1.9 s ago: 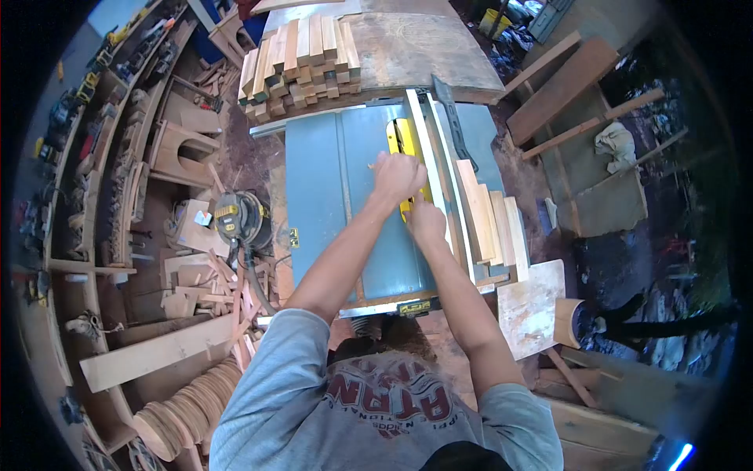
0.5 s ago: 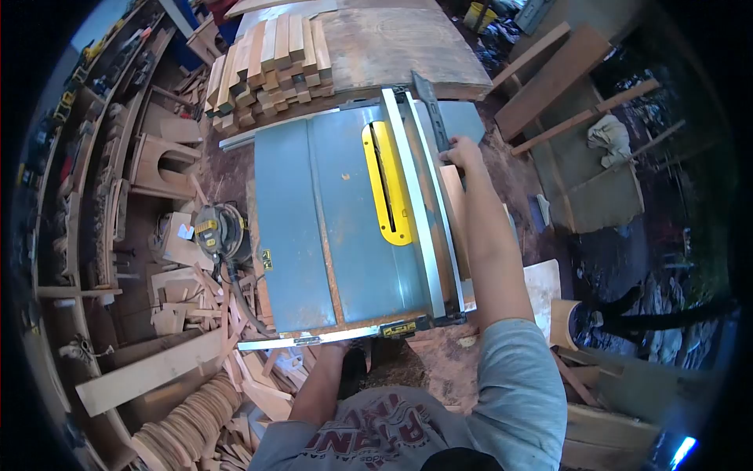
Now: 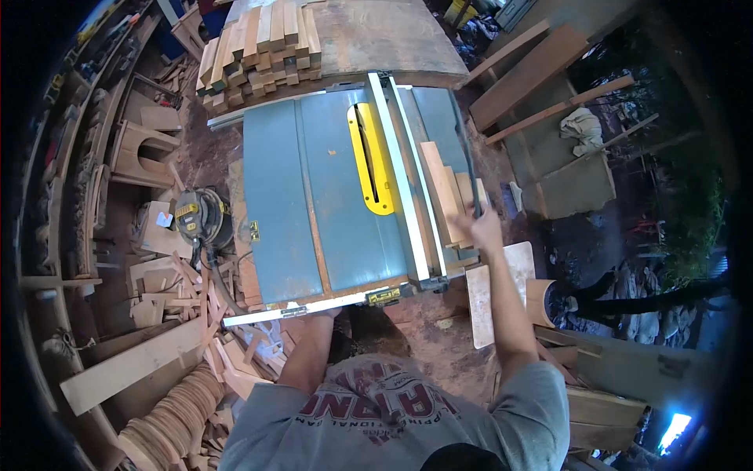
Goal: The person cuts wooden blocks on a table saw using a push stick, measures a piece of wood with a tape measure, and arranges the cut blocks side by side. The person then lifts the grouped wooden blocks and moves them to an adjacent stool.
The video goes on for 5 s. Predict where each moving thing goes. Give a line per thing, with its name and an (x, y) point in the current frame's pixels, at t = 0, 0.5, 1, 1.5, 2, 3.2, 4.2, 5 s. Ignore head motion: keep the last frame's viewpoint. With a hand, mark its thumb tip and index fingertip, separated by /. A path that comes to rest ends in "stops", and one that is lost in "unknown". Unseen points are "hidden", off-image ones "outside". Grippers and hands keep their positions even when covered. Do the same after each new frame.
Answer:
black push stick: (468, 159) (490, 302) (430, 323) (444, 312) (420, 368) (388, 298) (375, 108) (533, 215)
pale wooden block: (441, 191) (453, 257) (393, 298) (395, 278) (391, 255) (357, 219) (328, 64) (328, 64)
pale wooden block: (481, 198) (481, 198) (481, 198) (481, 198) (481, 198) (481, 198) (481, 198) (500, 220)
left hand: (312, 281)/(327, 274) (389, 348)/(381, 313) (404, 347)/(386, 304) (405, 321)/(390, 285) (401, 300)/(385, 263) (389, 263)/(378, 235) (372, 262)/(369, 256) (373, 277)/(368, 268)
right hand: (453, 219)/(470, 208) (476, 299)/(472, 307) (408, 335)/(408, 342) (423, 348)/(431, 336) (449, 398)/(458, 377) (420, 351)/(422, 316) (398, 158)/(403, 129) (502, 262)/(512, 262)

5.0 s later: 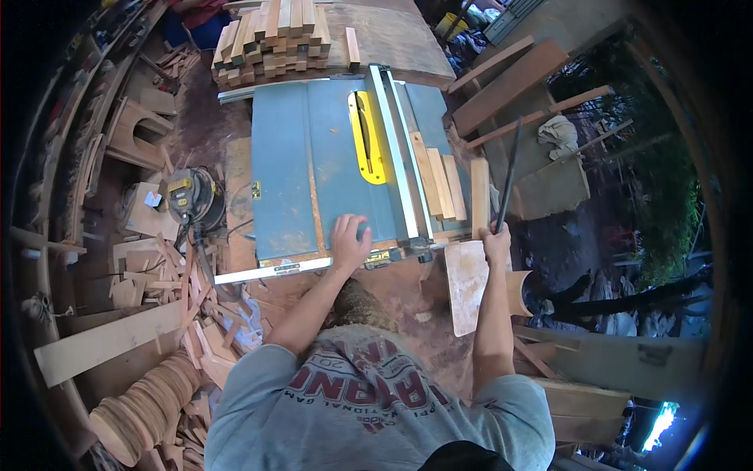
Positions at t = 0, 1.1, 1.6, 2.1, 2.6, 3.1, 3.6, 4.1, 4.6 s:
black push stick: (509, 177) (429, 236) (414, 292) (405, 264) (398, 235) (392, 206) (386, 176) (382, 51) (470, 175)
pale wooden block: (480, 198) (387, 210) (385, 200) (381, 190) (369, 169) (362, 144) (359, 122) (340, 37) (340, 37)
left hand: (368, 230)/(364, 221) (393, 256)/(382, 224) (390, 246)/(380, 213) (387, 233)/(377, 201) (382, 221)/(373, 193) (379, 219)/(374, 197) (371, 215)/(369, 208) (368, 211)/(366, 204) (373, 223)/(370, 215)
right hand: (483, 229)/(492, 228) (420, 305)/(422, 298) (435, 358)/(435, 329) (417, 333)/(421, 301) (411, 310)/(413, 269) (405, 279)/(405, 239) (396, 245)/(397, 207) (396, 87)/(397, 66) (461, 224)/(470, 216)

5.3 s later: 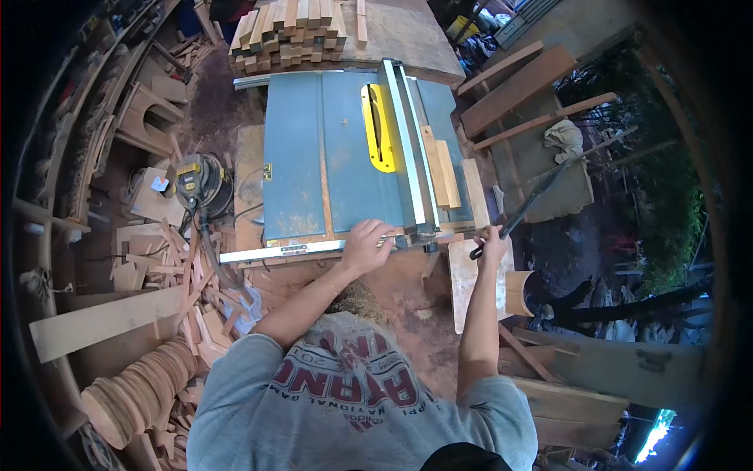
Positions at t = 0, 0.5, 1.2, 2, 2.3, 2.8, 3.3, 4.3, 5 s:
black push stick: (526, 206) (441, 241) (416, 263) (414, 226) (410, 202) (399, 134) (466, 145) (428, 114) (450, 151)
pale wooden block: (475, 194) (397, 220) (395, 180) (392, 161) (386, 144) (377, 85) (375, 71) stops
left hand: (390, 241)/(391, 230) (399, 267)/(387, 225) (395, 220)/(384, 187) (391, 198)/(381, 175) (386, 197)/(381, 177) (377, 194)/(376, 187) (379, 256)/(378, 250) (325, 237)/(337, 238) (297, 121)/(289, 119)
right hand: (489, 225)/(493, 228) (412, 258)/(416, 261) (431, 329)/(435, 300) (419, 294)/(423, 254) (414, 271)/(417, 231) (401, 165)/(405, 137) (457, 188)/(468, 181) (461, 140)/(454, 121) (459, 145)/(464, 142)

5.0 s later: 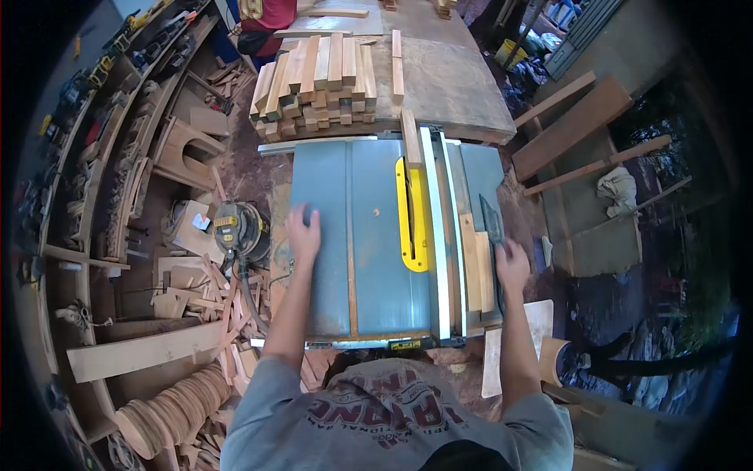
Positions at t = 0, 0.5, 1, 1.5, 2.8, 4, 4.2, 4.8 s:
black push stick: (493, 233) (498, 253) stops
pale wooden block: (397, 44) (397, 44) (397, 44) (397, 44) (394, 54) (374, 62) stops
pale wooden block: (398, 79) (398, 79) (398, 79) (394, 65) (361, 60) stops
pale wooden block: (412, 139) (407, 138) (348, 60) stops
left hand: (320, 216)/(314, 209) (322, 194)/(307, 181) (322, 195)/(308, 180) (323, 195)/(307, 180) (323, 195)/(307, 180) (323, 198)/(314, 190) (382, 244)/(372, 241) (420, 235)/(413, 239)
right hand: (500, 247)/(506, 239) (397, 125)/(408, 109) (372, 61)/(378, 63) (397, 72)/(403, 71) (390, 70)/(394, 66) (443, 157)/(440, 147) (477, 270)/(475, 267) (503, 331)/(501, 327)

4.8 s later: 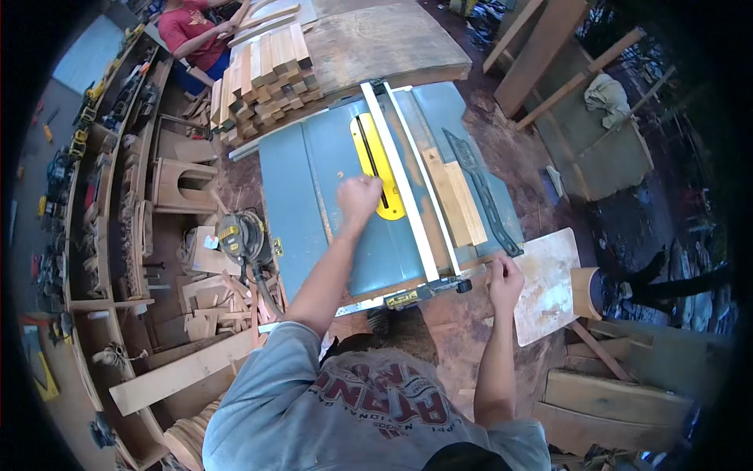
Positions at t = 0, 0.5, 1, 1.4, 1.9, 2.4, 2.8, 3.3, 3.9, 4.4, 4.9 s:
black push stick: (482, 192) (482, 192) (482, 192) (482, 192) (482, 192) (482, 192) (484, 176) (510, 187) (451, 277) (443, 246) (434, 210)
yellowish wooden block: (466, 203) (466, 203) (463, 201) (483, 224) (414, 294) (408, 269) (409, 246) (403, 228) (387, 218) (368, 204) (363, 171)
left hand: (376, 180)/(372, 186) (222, 313)/(220, 310) (343, 298)/(356, 296) (352, 280)/(364, 277) (382, 326)/(387, 322) (407, 323)/(398, 291) (415, 299)/(396, 266) (406, 278)/(388, 246) (401, 260)/(385, 235) (394, 251)/(382, 229) (374, 250)/(371, 238)
right hand: (499, 260)/(496, 257) (485, 229)/(490, 203) (472, 249)/(480, 214) (502, 264)/(493, 247) (452, 337)/(432, 317) (415, 321)/(420, 306) (488, 261)/(494, 239) (494, 257)/(499, 236) (440, 382)/(436, 350) (430, 348)/(424, 312) (417, 312)/(410, 272)

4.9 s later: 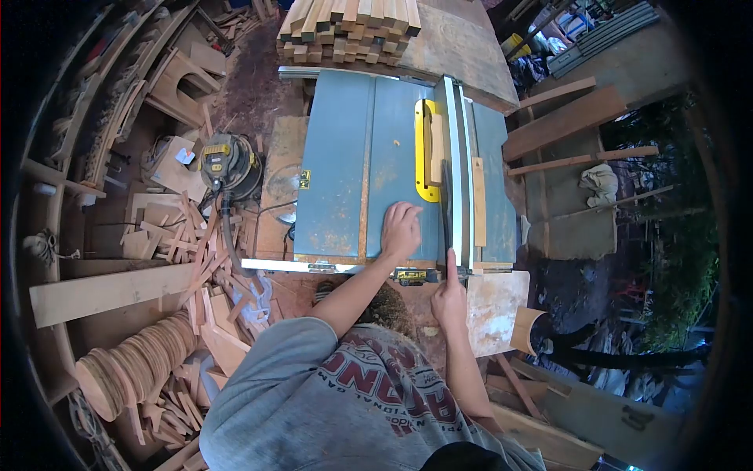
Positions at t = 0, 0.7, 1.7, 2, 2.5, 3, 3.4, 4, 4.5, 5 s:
black push stick: (448, 210) (496, 191) (418, 234) (380, 238) (468, 287) (448, 303) (448, 281) (448, 250) (447, 214) (464, 158)
yellowish wooden block: (437, 148) (424, 57) stops
tan wooden block with a knot: (479, 201) (479, 201) (441, 252) (439, 239) (439, 235) (440, 214) (441, 204) (434, 175) (435, 141) (441, 92)
left hand: (415, 220)/(418, 208) (410, 216)/(410, 209) (424, 281)/(427, 262) (422, 278)/(426, 249) (432, 286)/(429, 245) (434, 263)/(428, 223) (433, 249)/(428, 210) (433, 238)/(427, 210) (335, 260)/(347, 261) (335, 265)/(345, 268)
right hand: (444, 288)/(454, 250) (483, 236)/(490, 232) (427, 303)/(442, 297) (427, 300)/(431, 289) (464, 365)/(474, 343) (453, 379)/(461, 350) (446, 358)/(458, 327) (446, 325)/(457, 290) (445, 288)/(453, 252) (466, 209)/(478, 181)

